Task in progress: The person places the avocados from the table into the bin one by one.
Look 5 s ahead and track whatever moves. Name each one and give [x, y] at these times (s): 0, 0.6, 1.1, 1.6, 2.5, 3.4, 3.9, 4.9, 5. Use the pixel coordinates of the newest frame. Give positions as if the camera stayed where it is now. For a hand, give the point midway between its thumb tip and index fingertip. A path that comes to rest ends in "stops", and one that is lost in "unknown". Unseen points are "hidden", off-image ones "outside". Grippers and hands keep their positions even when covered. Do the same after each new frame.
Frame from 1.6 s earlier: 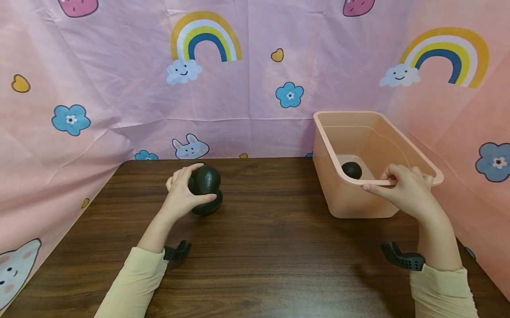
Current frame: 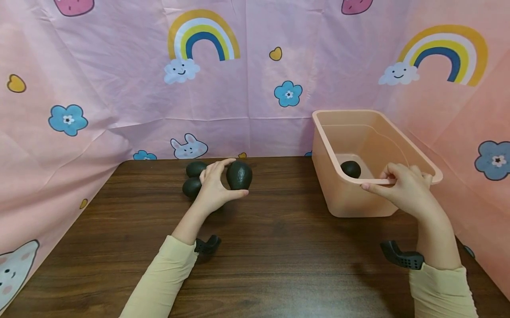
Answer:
dark green avocado: [239, 176] [250, 175] [259, 173] [271, 169] [295, 165] [319, 160] [333, 157] [346, 151] [346, 151]
left hand: [235, 175] [246, 175] [254, 172] [267, 169] [292, 165] [315, 161] [329, 158] [342, 152] [341, 152]

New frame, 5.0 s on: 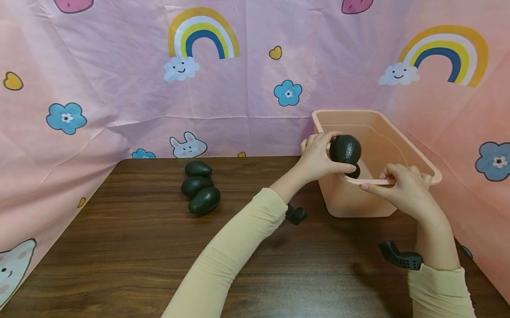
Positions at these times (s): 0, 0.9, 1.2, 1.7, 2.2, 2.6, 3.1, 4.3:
dark green avocado: [345, 151] [351, 156] [351, 157] [352, 162] [353, 167] stops
left hand: [341, 152] [346, 156] [346, 157] [346, 155] [343, 155] [338, 158] [328, 159] [313, 176]

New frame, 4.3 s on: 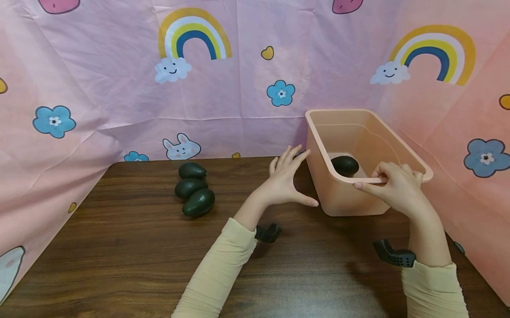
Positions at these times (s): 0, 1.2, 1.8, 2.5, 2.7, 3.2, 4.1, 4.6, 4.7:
left hand: [306, 176] [282, 180] [270, 181] [252, 186] [249, 186] [236, 189] [208, 192] [195, 191] [194, 190]

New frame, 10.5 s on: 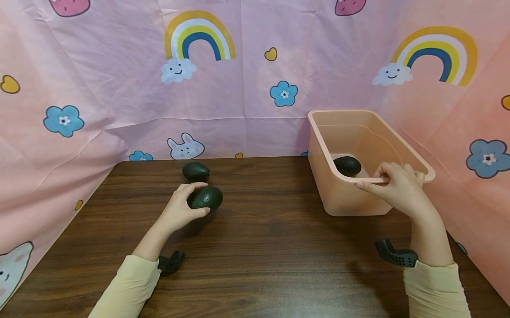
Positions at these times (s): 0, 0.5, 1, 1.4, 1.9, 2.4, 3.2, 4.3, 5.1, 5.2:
dark green avocado: [206, 199] [211, 193] [216, 188] [223, 184] [234, 180] [245, 178] [263, 176] [288, 170] [311, 162] [313, 160]
left hand: [201, 197] [205, 190] [210, 185] [217, 181] [228, 177] [239, 174] [257, 173] [283, 167] [304, 159] [307, 158]

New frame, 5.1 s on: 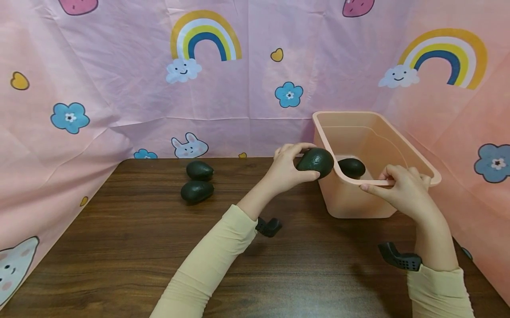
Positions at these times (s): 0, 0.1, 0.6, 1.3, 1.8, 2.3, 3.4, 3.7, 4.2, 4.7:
dark green avocado: [316, 163] [318, 162] [327, 156] [337, 153] [347, 152] [353, 156] [353, 155] hidden hidden hidden
left hand: [309, 160] [312, 159] [319, 153] [332, 150] [340, 150] [348, 152] [350, 149] [347, 147] [345, 146] [343, 147]

